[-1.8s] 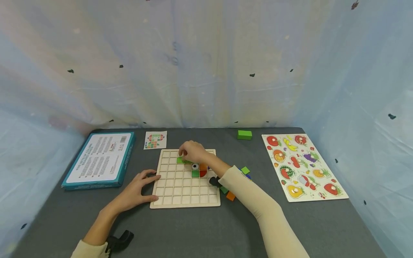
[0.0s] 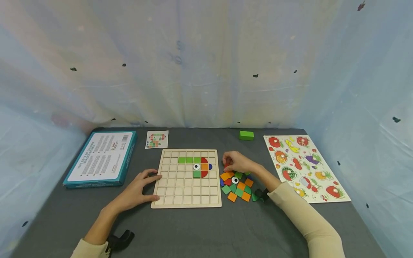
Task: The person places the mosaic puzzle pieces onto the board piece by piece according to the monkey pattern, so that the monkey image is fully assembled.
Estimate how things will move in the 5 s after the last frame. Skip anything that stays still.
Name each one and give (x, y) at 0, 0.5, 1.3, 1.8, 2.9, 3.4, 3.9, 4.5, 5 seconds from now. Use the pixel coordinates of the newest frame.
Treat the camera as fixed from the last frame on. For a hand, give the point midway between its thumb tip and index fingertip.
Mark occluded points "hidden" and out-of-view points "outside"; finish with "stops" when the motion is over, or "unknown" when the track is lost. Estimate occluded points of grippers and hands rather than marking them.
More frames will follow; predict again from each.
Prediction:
red quarter-circle tile: (228, 162) (204, 151) (174, 160) stops
right hand: (222, 168) (200, 153) (170, 160) (170, 160) (200, 160) (233, 169) (243, 178) (246, 184) (246, 185)

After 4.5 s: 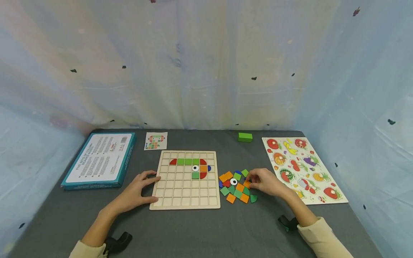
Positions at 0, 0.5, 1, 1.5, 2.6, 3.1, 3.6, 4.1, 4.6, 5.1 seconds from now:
orange square tile: (240, 188) (240, 188) (240, 188) (240, 188) (237, 187) (183, 169) (173, 167) stops
right hand: (245, 185) (245, 186) (244, 186) (242, 186) (232, 186) (180, 168) (169, 166) (170, 174) (167, 180) (186, 173)

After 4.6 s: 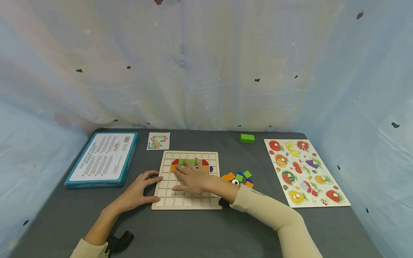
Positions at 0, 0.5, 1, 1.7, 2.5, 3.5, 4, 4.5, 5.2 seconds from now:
blue semicircle tile: (240, 173) (240, 173) (240, 173) (240, 173) (245, 174) (170, 166) (166, 168) stops
right hand: (169, 180) (188, 174) (235, 176) (236, 176) (242, 177) (168, 165) (162, 167) (161, 179) (167, 181)

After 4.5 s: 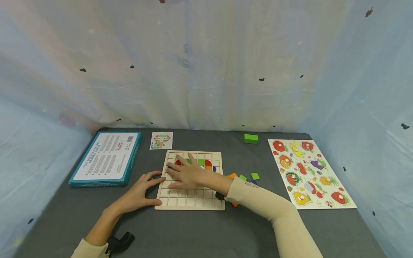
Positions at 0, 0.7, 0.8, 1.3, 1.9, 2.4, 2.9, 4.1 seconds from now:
round white eye tile: hidden hidden hidden hidden (238, 183) (223, 174) (187, 168) (185, 168)
right hand: (163, 179) (170, 181) (170, 182) (193, 174) (234, 186) (217, 176) (183, 168) (220, 170)

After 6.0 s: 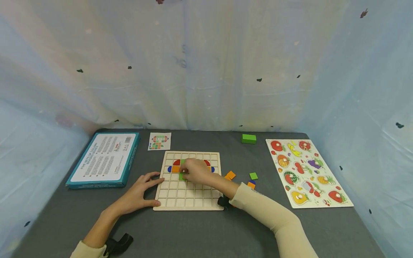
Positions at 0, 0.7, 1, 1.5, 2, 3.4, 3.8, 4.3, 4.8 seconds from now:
red quarter-circle tile: (230, 185) (230, 185) (230, 184) (200, 173) (175, 176) stops
right hand: (178, 176) (227, 182) (228, 186) (196, 172) (172, 175) (169, 197) (188, 189) (243, 189) (247, 188)

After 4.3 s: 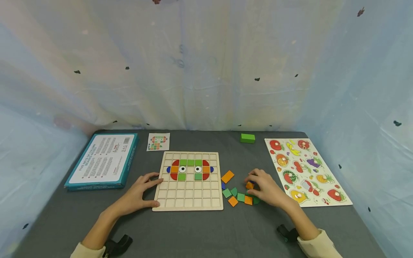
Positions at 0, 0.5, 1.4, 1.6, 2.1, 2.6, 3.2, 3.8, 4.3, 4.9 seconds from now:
orange square tile: (249, 186) (250, 186) (216, 181) (194, 184) (182, 185) stops
orange square tile: (230, 174) (230, 174) (230, 174) (230, 174) (230, 174) (230, 174) (230, 174) (232, 177) (209, 180) (189, 185)
right hand: (242, 188) (247, 188) (213, 183) (193, 185) (178, 184) (181, 185) (187, 189) (227, 180) (206, 178) (186, 183)

